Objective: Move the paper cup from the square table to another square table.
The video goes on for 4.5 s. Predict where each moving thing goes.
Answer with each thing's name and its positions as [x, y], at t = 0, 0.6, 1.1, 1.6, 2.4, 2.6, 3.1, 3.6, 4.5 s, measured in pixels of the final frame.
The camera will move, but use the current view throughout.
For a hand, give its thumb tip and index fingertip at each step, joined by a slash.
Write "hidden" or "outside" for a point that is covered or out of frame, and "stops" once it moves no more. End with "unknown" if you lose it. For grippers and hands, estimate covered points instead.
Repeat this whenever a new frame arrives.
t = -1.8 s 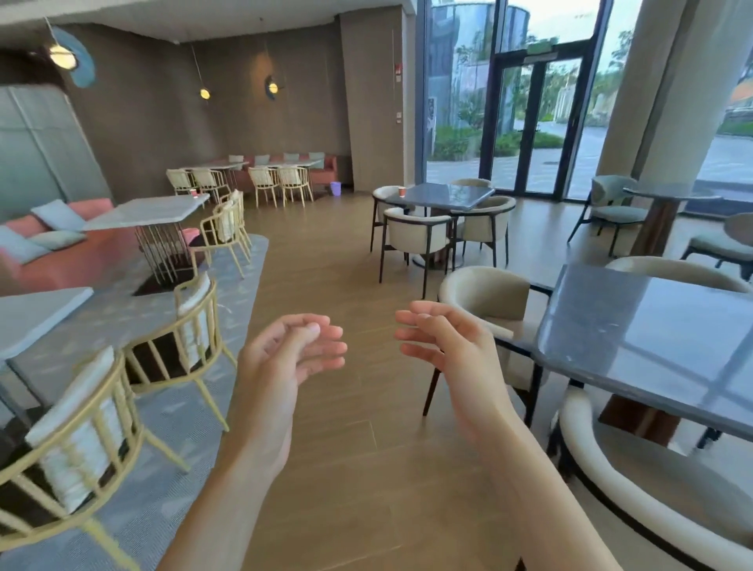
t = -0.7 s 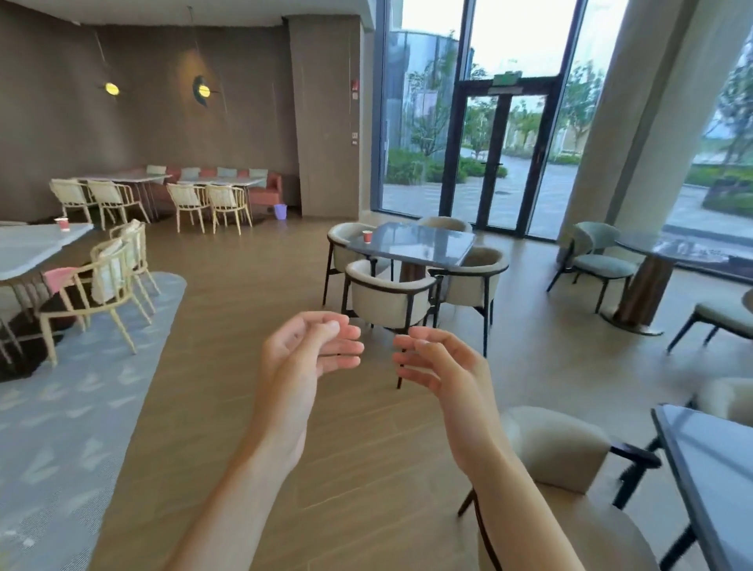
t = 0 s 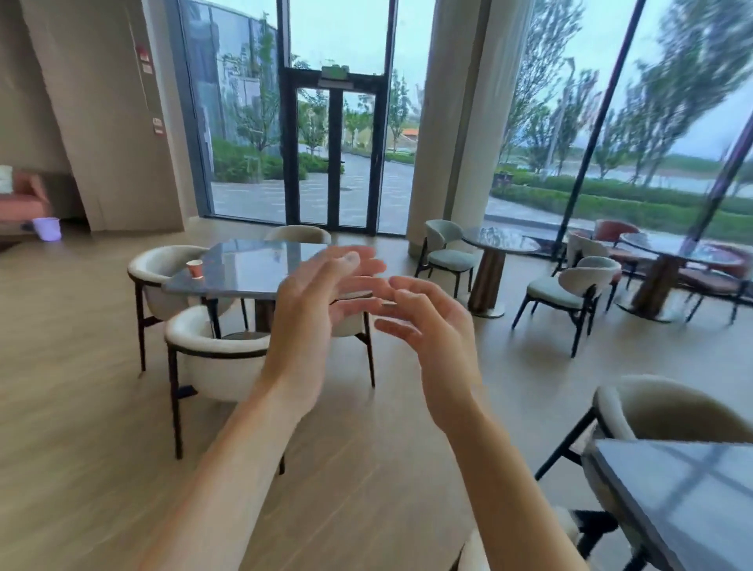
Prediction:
red paper cup: [195, 268] [195, 268] [195, 268] [195, 268] [195, 268] [202, 263] [201, 265] [106, 214] outside
left hand: [351, 259]/[377, 254] [307, 218]/[328, 221] [138, 199]/[151, 204] [85, 197]/[95, 200] [132, 223]/[136, 224] [149, 228]/[154, 230] [178, 233]/[180, 233] [88, 204]/[94, 203] outside
right hand: [399, 295]/[385, 286] [362, 254]/[358, 245] [199, 214]/[199, 212] [145, 214]/[144, 211] [169, 243]/[185, 236] [186, 256]/[203, 249] [188, 253]/[205, 252] [95, 203]/[101, 198] outside

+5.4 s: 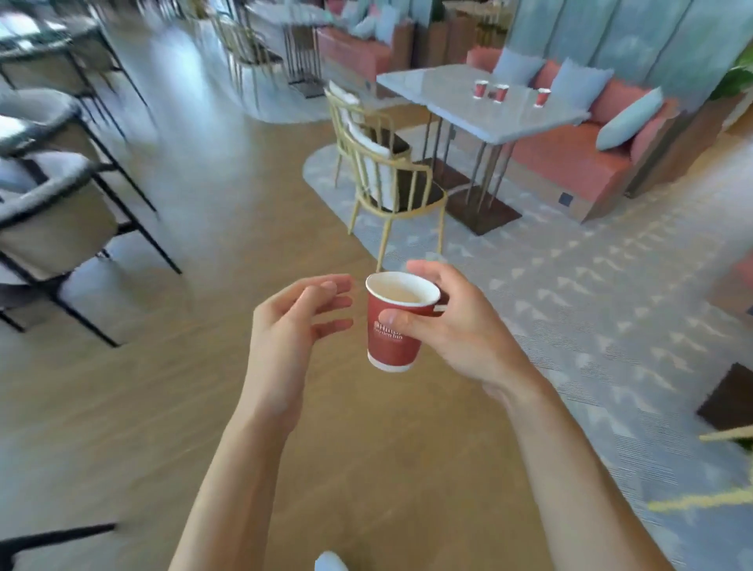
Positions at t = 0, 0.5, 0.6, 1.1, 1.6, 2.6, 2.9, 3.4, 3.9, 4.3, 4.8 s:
red paper cup: [398, 320] [201, 229] [195, 211] [165, 101] [118, 56] outside outside outside outside outside outside
left hand: [328, 295]/[355, 291] [100, 218]/[124, 212] [91, 195]/[109, 189] [90, 68]/[102, 70] [46, 23]/[59, 25] outside outside outside outside outside outside
right hand: [379, 316]/[404, 260] [163, 209]/[182, 173] [160, 191]/[178, 159] [141, 85]/[152, 57] [94, 42]/[103, 26] outside outside outside outside outside outside

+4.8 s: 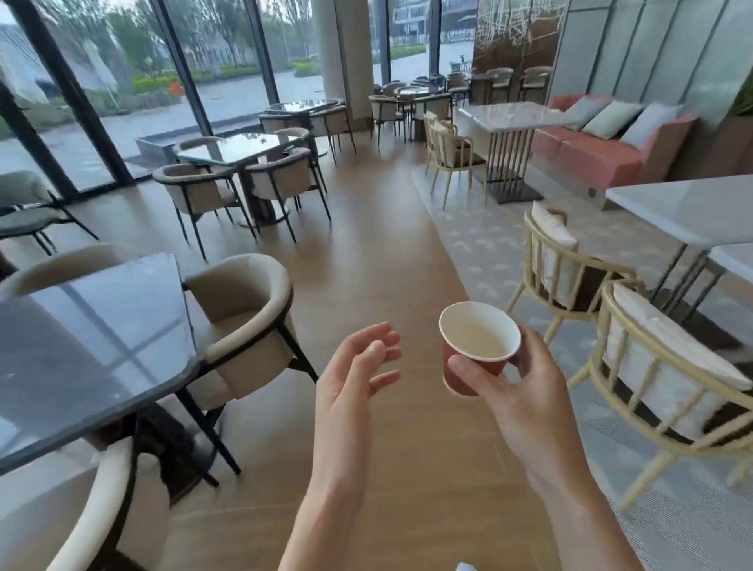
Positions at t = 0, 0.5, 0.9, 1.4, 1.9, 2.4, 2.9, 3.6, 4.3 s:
red paper cup: [475, 346] [447, 187] [414, 133] [410, 119] [409, 97] [392, 88] [387, 89] [379, 83] [387, 74]
left hand: [381, 347]/[399, 330] [415, 165]/[424, 165] [390, 126]/[399, 125] [395, 111]/[401, 111] [377, 95]/[381, 94] [370, 88]/[375, 87] [368, 86]/[372, 86] [363, 80]/[366, 81] [377, 72]/[379, 72]
right hand: [453, 363]/[480, 323] [435, 198]/[446, 178] [404, 137]/[415, 127] [403, 123]/[409, 115] [403, 97]/[409, 95] [388, 88]/[394, 86] [383, 90]/[389, 86] [376, 84]/[382, 80] [384, 74]/[389, 71]

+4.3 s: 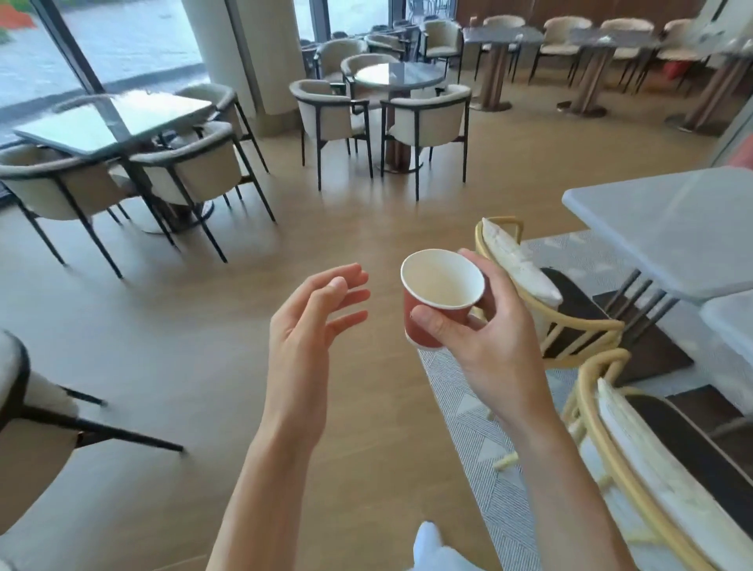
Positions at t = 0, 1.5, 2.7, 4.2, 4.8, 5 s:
red paper cup: [439, 295] [456, 43] [525, 24] outside outside outside
left hand: [337, 286]/[361, 273] [425, 31]/[431, 32] [514, 13]/[520, 13] outside outside outside
right hand: [415, 309]/[455, 249] [447, 46]/[464, 34] [519, 27]/[531, 20] outside outside outside

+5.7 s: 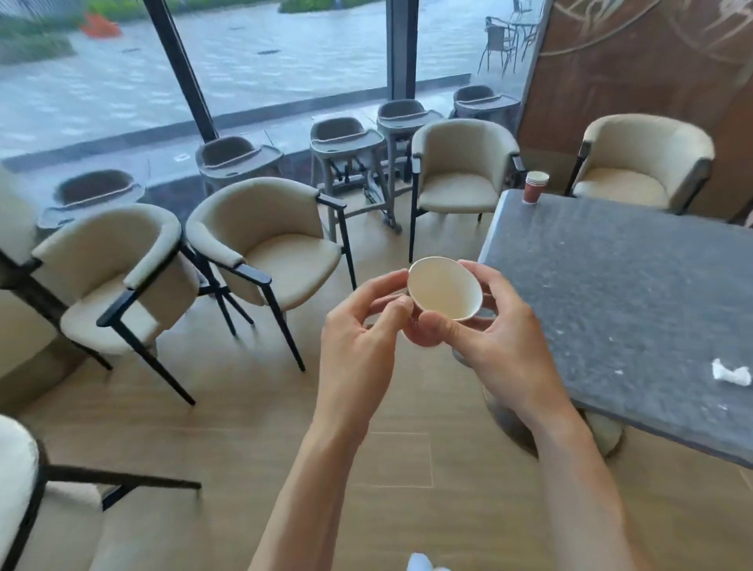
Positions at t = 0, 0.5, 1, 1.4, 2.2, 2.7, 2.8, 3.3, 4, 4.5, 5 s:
red paper cup: [441, 298] [390, 165] [433, 107] [494, 80] [551, 137] [544, 154] [542, 159] [541, 150] hidden hidden hidden
left hand: [407, 302]/[416, 275] [372, 159]/[379, 155] [421, 113]/[430, 103] [484, 77]/[495, 71] [552, 139]/[553, 140] [544, 156]/[550, 160] [546, 158]/[550, 163] [565, 144]/[568, 149] [506, 159]/[504, 160] [444, 224]/[436, 230] [460, 399]/[436, 410]
right hand: [422, 319]/[453, 259] [378, 172]/[398, 157] [422, 118]/[448, 110] [486, 93]/[510, 93] [539, 148]/[561, 152] [531, 164]/[558, 172] [531, 169]/[558, 177] [547, 159]/[568, 171] [487, 177]/[497, 180] [391, 240]/[403, 260] [348, 405]/[361, 439]

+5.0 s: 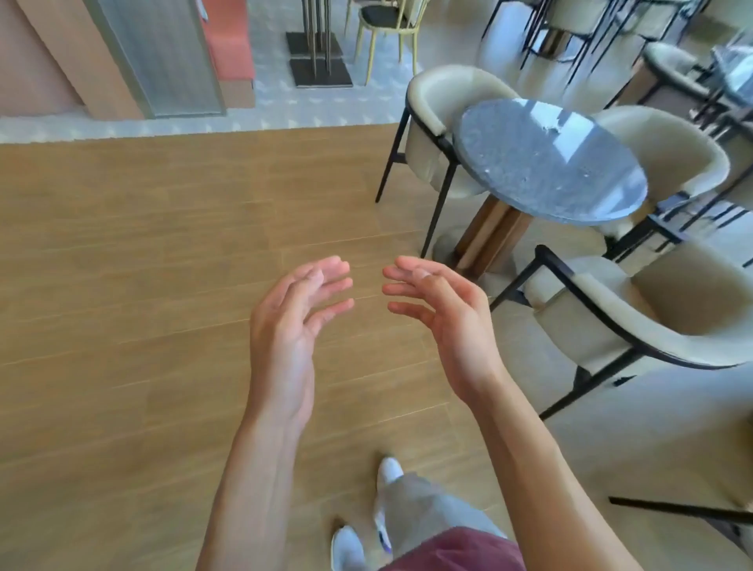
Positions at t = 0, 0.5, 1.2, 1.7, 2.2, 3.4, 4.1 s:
left hand: [318, 278]/[340, 265] [332, 65]/[344, 62] outside outside outside outside outside
right hand: [419, 272]/[397, 264] [380, 75]/[366, 76] outside outside outside outside outside

